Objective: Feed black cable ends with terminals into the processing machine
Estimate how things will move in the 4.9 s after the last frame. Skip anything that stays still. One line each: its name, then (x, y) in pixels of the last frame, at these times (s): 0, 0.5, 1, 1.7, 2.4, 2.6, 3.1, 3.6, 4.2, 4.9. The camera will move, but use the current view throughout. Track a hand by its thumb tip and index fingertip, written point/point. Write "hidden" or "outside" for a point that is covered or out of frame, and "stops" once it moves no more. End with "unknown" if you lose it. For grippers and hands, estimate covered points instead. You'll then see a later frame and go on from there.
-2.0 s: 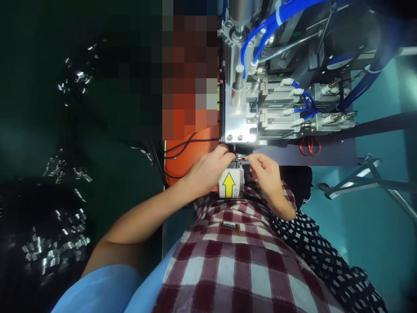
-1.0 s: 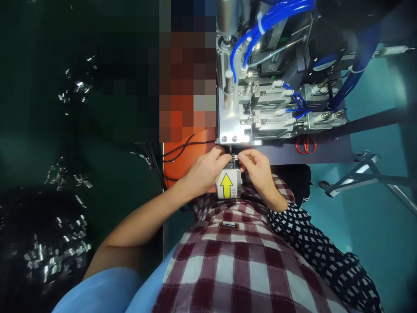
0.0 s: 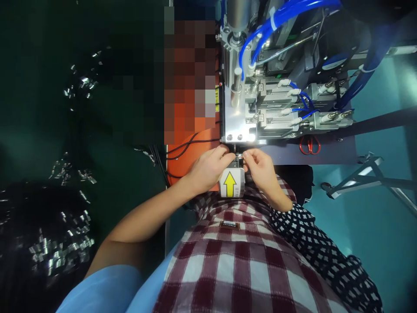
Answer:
black cable with metal terminal: (175, 177) (178, 183) (186, 179) (189, 180) (190, 175) (190, 175) (187, 181) (178, 174) (171, 159) (171, 159)
left hand: (229, 160)/(232, 159) (227, 167)/(233, 159) (227, 165)/(238, 157) (230, 165)/(237, 157) (231, 165)/(236, 157) (232, 165)/(236, 157) (226, 166)/(235, 157) (207, 179)/(205, 160) (206, 177)/(205, 159) (187, 183)/(195, 183)
right hand: (242, 151)/(244, 159) (242, 152)/(243, 160) (243, 153)/(244, 160) (244, 154)/(244, 160) (244, 155)/(244, 160) (244, 153)/(243, 160) (242, 155)/(244, 159) (243, 154)/(244, 159) (260, 158)/(259, 165) (280, 163)/(278, 167)

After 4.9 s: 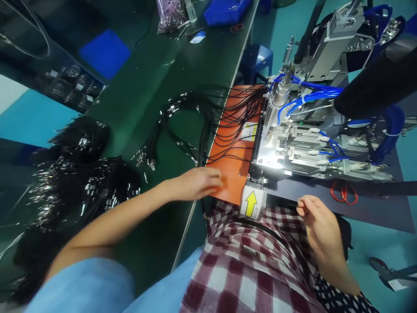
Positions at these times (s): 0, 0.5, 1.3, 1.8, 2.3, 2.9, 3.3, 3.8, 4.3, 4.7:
black cable with metal terminal: (203, 202) (206, 195) (221, 181) (222, 181) (220, 180) (222, 178) stops
left hand: (217, 190)/(222, 192) (219, 194)/(224, 198) (273, 203)/(274, 204) (273, 195)/(272, 196) (273, 196)/(270, 200) (275, 194)/(264, 193) (272, 192)/(269, 192) (271, 191)/(268, 191) (273, 193)/(269, 192) (270, 191)/(268, 189)
right hand: (303, 197)/(302, 201) (294, 201)/(292, 208) (277, 204)/(276, 197) (278, 197)/(276, 200) (278, 196)/(274, 202) (271, 194)/(270, 198) (266, 194)/(266, 197) (270, 197)/(271, 194) (274, 199)/(274, 201) (268, 191)/(269, 197)

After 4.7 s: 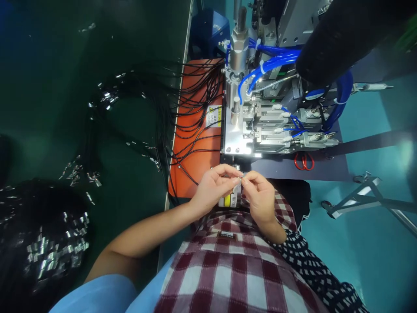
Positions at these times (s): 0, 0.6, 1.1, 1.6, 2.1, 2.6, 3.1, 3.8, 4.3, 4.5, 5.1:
left hand: (242, 180)/(241, 177) (246, 186)/(240, 187) (244, 188)/(239, 189) (245, 191)/(240, 191) (247, 198)/(242, 198) (244, 190)/(239, 192) (245, 189)/(238, 189) (249, 194)/(242, 193) (246, 185)/(239, 188) stops
right hand: (241, 178)/(243, 184) (246, 185)/(249, 190) (248, 185)/(247, 188) (246, 186)/(247, 192) (246, 188)/(251, 195) (247, 182)/(249, 187) (247, 184)/(247, 185) (244, 184)/(247, 191) stops

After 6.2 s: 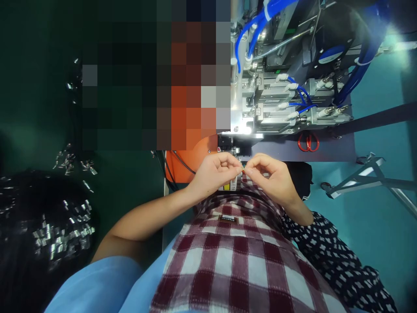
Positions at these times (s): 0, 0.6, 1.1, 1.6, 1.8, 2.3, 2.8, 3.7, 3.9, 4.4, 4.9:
left hand: (246, 169)/(241, 170) (246, 167)/(240, 170) (246, 167)/(240, 170) (242, 162)/(237, 167) (238, 162)/(236, 167) (227, 154)/(235, 152) (227, 156)/(235, 151) (227, 154)/(234, 151) (227, 154)/(235, 152) (224, 150)/(228, 152) (225, 151)/(229, 152)
right hand: (246, 168)/(248, 174) (246, 169)/(246, 168) (244, 165)/(246, 170) (242, 163)/(246, 171) (242, 161)/(245, 168) (241, 148)/(243, 154) stops

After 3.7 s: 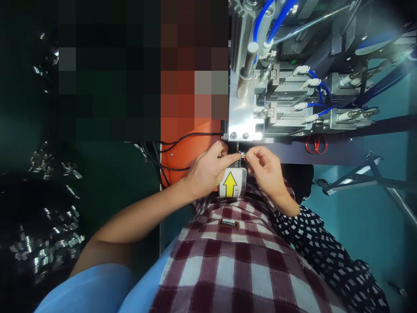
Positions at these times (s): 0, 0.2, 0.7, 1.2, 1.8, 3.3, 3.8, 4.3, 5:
right hand: (246, 153)/(248, 158) (245, 153)/(247, 159) (246, 153)/(248, 159) (249, 153)/(248, 158) (249, 153)/(248, 156) (241, 154)/(240, 155) (246, 150)/(246, 156) (247, 159)/(246, 162) (247, 153)/(247, 157)

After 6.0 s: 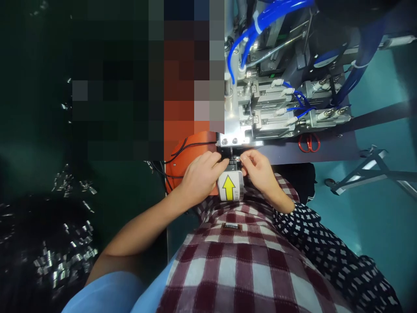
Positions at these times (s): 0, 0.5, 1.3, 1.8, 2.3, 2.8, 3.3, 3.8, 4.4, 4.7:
black cable with metal terminal: (175, 177) (177, 176) (182, 176) (182, 178) (182, 178) (178, 172) (178, 148) stops
black cable with metal terminal: hidden hidden hidden hidden hidden hidden hidden (171, 202) (204, 185) (198, 184)
left hand: (219, 166)/(228, 162) (220, 167)/(231, 162) (228, 168)/(236, 160) (229, 166)/(236, 161) (224, 169)/(233, 161) (209, 179)/(208, 160) (207, 177)/(208, 159) (194, 175)/(204, 174) (208, 189)/(213, 185) (219, 188)/(222, 185)
right hand: (240, 155)/(243, 162) (241, 154)/(242, 161) (247, 153)/(246, 160) (241, 155)/(243, 161) (242, 155)/(243, 160) (242, 156)/(243, 161) (259, 157)/(254, 161) (270, 161)/(268, 164) (257, 180)/(254, 172) (253, 180)/(251, 174)

